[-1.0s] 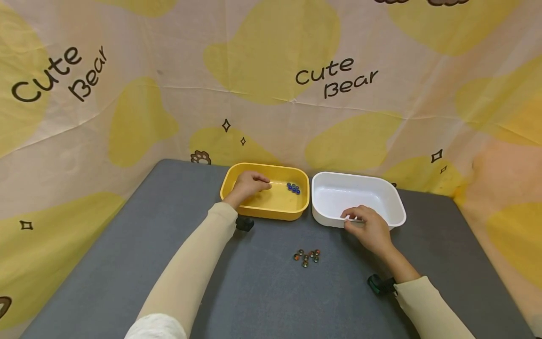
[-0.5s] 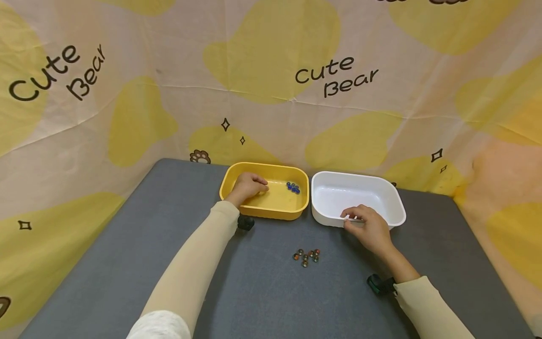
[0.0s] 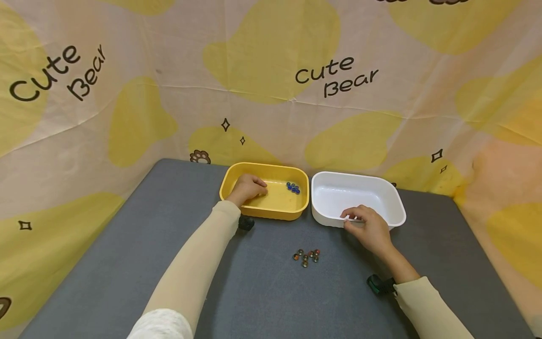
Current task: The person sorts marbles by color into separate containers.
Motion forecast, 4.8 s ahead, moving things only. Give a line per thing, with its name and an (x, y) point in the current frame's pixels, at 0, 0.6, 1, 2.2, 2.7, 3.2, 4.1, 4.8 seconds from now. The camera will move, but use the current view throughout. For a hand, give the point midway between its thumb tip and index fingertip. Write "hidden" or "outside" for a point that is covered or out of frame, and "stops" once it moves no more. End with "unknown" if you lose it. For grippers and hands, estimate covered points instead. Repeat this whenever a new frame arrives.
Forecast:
left hand: (264, 190) (270, 180) (274, 184) (266, 209) stops
right hand: (342, 220) (342, 219) (342, 219) (340, 225) (317, 249) (315, 252) (313, 253) (314, 245)

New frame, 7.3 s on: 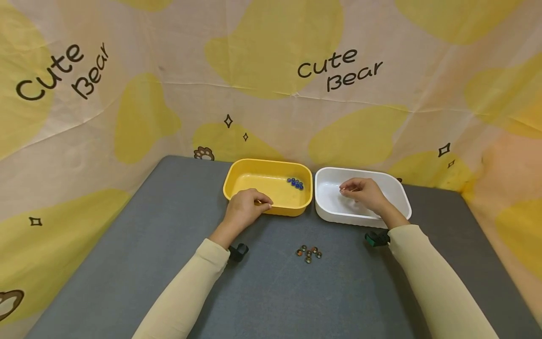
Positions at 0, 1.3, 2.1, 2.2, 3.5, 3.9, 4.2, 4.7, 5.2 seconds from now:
red-orange glass marble: (341, 191) (342, 200) (329, 190) stops
right hand: (338, 192) (339, 200) (339, 189) (340, 191) (321, 241) (318, 252) stops

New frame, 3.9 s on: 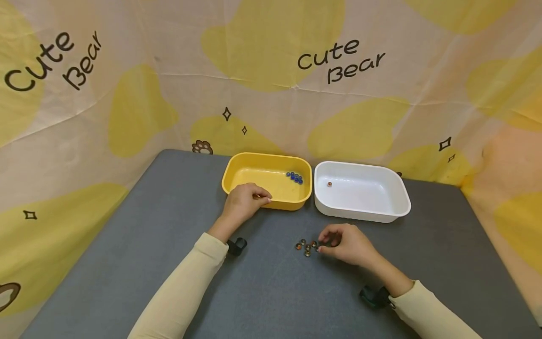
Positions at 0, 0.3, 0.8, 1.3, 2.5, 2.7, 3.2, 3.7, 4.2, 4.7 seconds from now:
red-orange glass marble: (318, 249) (318, 249) (318, 248) (319, 250) (323, 237) (326, 232) (334, 213) (339, 192) stops
right hand: (317, 248) (316, 250) (315, 251) (319, 250) (321, 240) (323, 234) (332, 214) (337, 193) (338, 185) (340, 188)

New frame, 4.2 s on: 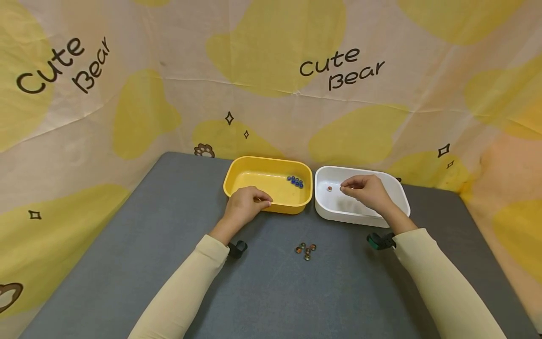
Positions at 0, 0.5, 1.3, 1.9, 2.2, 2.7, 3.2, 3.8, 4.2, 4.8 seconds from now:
right hand: (339, 189) (340, 192) (337, 192) (337, 188) (336, 192) (328, 212) (317, 233) (311, 248) stops

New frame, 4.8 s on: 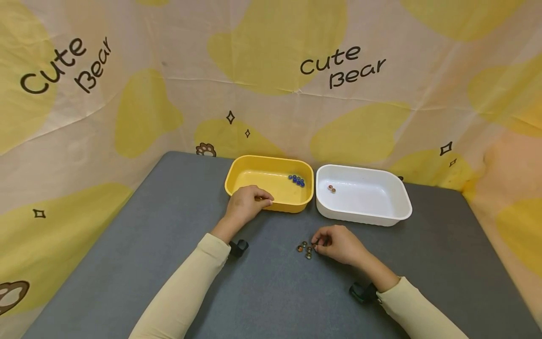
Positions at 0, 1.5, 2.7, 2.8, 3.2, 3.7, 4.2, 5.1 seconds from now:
red-orange glass marble: (314, 245) (333, 215) (344, 192) (343, 191) (340, 190) (340, 191) (340, 196) (336, 194)
right hand: (312, 247) (330, 218) (341, 193) (341, 192) (338, 191) (339, 191) (339, 195) (339, 185)

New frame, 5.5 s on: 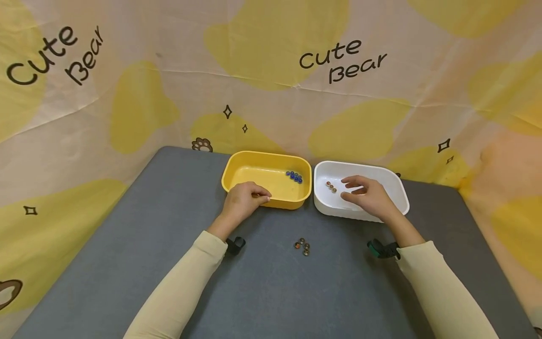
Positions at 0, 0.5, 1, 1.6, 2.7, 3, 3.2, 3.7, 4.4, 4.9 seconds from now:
red-orange glass marble: (306, 252) (306, 252) (306, 252) (306, 252) (306, 252) (306, 252) (306, 252) (308, 245) (321, 228) (330, 207)
right hand: (339, 188) (335, 202) (320, 227) (309, 250) (304, 254) (304, 255) (304, 255) (307, 248) (317, 229) (328, 209)

